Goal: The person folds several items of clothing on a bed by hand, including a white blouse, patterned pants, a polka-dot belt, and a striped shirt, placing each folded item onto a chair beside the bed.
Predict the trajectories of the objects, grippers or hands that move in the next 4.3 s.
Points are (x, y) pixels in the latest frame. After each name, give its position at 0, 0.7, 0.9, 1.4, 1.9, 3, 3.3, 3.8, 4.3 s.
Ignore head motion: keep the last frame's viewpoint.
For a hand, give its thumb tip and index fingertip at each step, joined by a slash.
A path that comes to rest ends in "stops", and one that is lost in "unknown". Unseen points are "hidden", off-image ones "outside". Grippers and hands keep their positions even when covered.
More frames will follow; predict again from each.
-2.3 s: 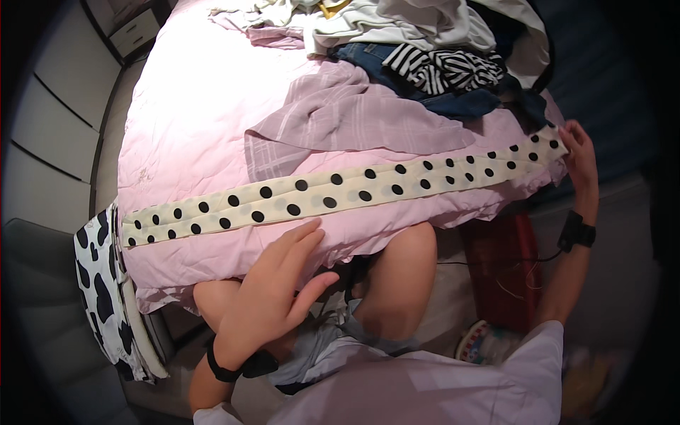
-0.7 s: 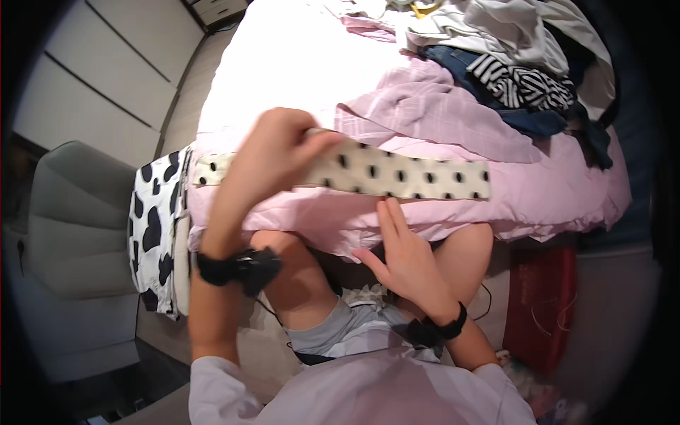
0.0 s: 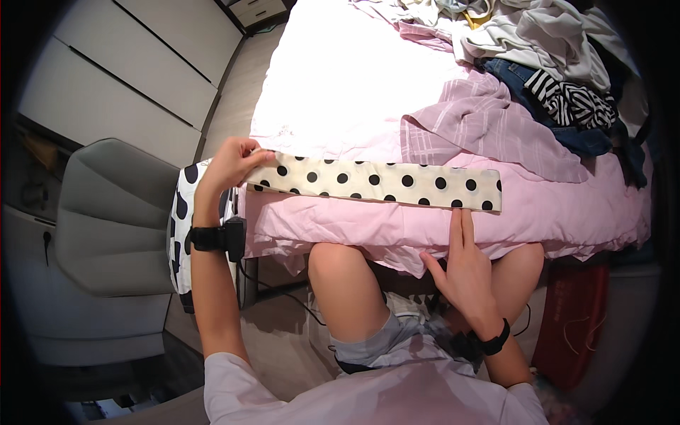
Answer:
cream polka-dot belt: (370, 182) (380, 181) (367, 183) (258, 232) (183, 242) (199, 223) stops
black and white striped shirt: (571, 102) (571, 102) (571, 102) (571, 102) (571, 102) (571, 102) (571, 102) (582, 103) (474, 143)
mauve plaid garment: (483, 125) (483, 125) (483, 125) (483, 125) (483, 125) (483, 125) (489, 130) (500, 125) (544, 126)
left hand: (271, 154)/(257, 165) (275, 161)/(256, 168) (279, 163)/(260, 168) (206, 247)/(199, 257) (184, 305)/(190, 313) (401, 185)/(406, 180) (415, 156)/(400, 157) (427, 154)/(407, 151) (406, 130)/(407, 148)
right hand: (426, 255)/(460, 210) (503, 185)/(517, 176) (495, 185)/(504, 172) (439, 119)/(446, 112) (223, 128)/(220, 124) (447, 139)/(448, 125) (494, 133)/(497, 125) (546, 103)/(548, 98) (385, 231)/(378, 221)

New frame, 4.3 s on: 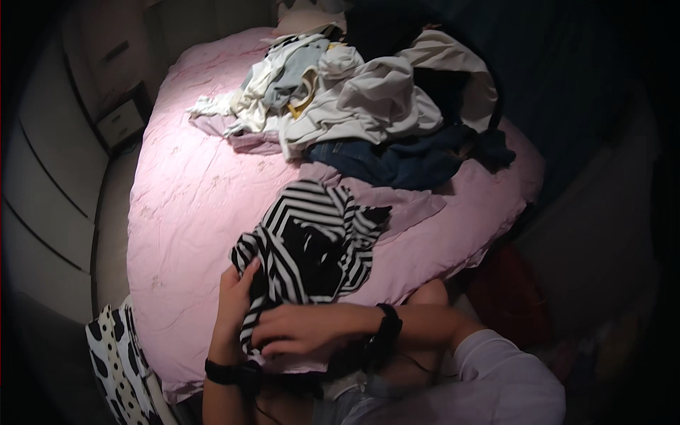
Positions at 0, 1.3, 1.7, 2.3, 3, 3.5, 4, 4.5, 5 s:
black and white striped shirt: (308, 250) (209, 275) (203, 277) (204, 287) (217, 260) (285, 249) (298, 247) (312, 233) (306, 242)
left hand: (249, 257)/(257, 271) (210, 271)/(190, 265) (180, 258)/(188, 259) (185, 269)/(181, 278) (133, 286)/(134, 276) (163, 273)/(158, 278) (257, 281)/(244, 261) (263, 280)/(242, 261) (237, 287)/(229, 271)
right hand: (266, 356)/(258, 348) (532, 187)/(530, 153) (547, 379)/(559, 380) (531, 337)/(540, 322) (325, 187)/(326, 175) (445, 139)/(446, 132) (300, 242)/(303, 237) (379, 165)/(380, 163) (473, 302)/(458, 317)

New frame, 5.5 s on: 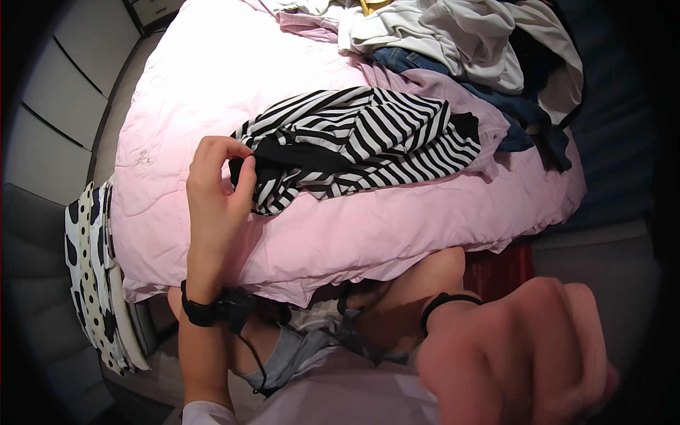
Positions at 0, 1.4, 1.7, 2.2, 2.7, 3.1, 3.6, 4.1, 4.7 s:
black and white striped shirt: (356, 147) (335, 146) (352, 88) (334, 204) (322, 188) (332, 156) hidden (281, 275) (300, 205)
left hand: (247, 160)/(245, 153) (184, 131)/(191, 103) (119, 45)/(139, 5) (193, 225)/(181, 179) (188, 137)/(195, 150) (135, 93)/(136, 95) unknown
right hand: (559, 407)/(552, 375) (422, 97)/(422, 76) (540, 32)/(532, 10) (484, 170)/(467, 136) (446, 106)/(456, 120) (510, 93)/(500, 107) unknown

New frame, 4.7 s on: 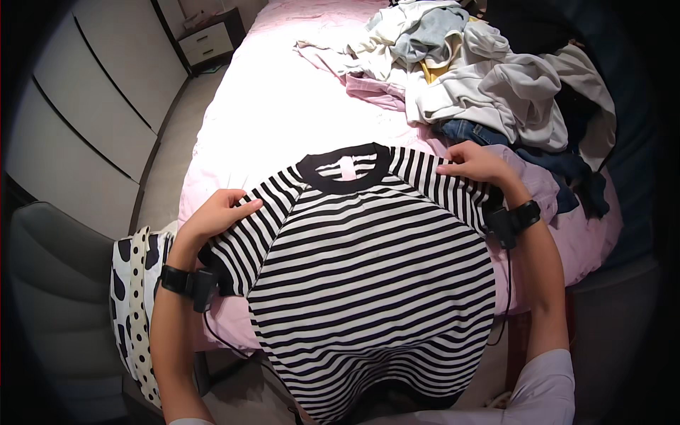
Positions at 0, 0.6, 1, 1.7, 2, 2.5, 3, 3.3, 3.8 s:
black and white striped shirt: (367, 271) (366, 288) (369, 307) (364, 298) (365, 312) (347, 307) (357, 306) (363, 295) (372, 291)
left hand: (257, 200)/(253, 215) (242, 359)/(240, 362) (292, 401)/(287, 399) (271, 403)/(262, 404) (206, 298)/(189, 287) (199, 236)/(194, 241) (257, 235)/(263, 224) (283, 217)/(290, 200) (265, 201)/(263, 191)
right hand: (435, 171)/(446, 176) (499, 303)/(504, 300) (471, 371)/(473, 354) (468, 380)/(473, 372) (492, 306)/(497, 293) (334, 294)/(328, 253) (438, 285)/(430, 245) (487, 227)/(484, 202) (489, 209)/(494, 194)

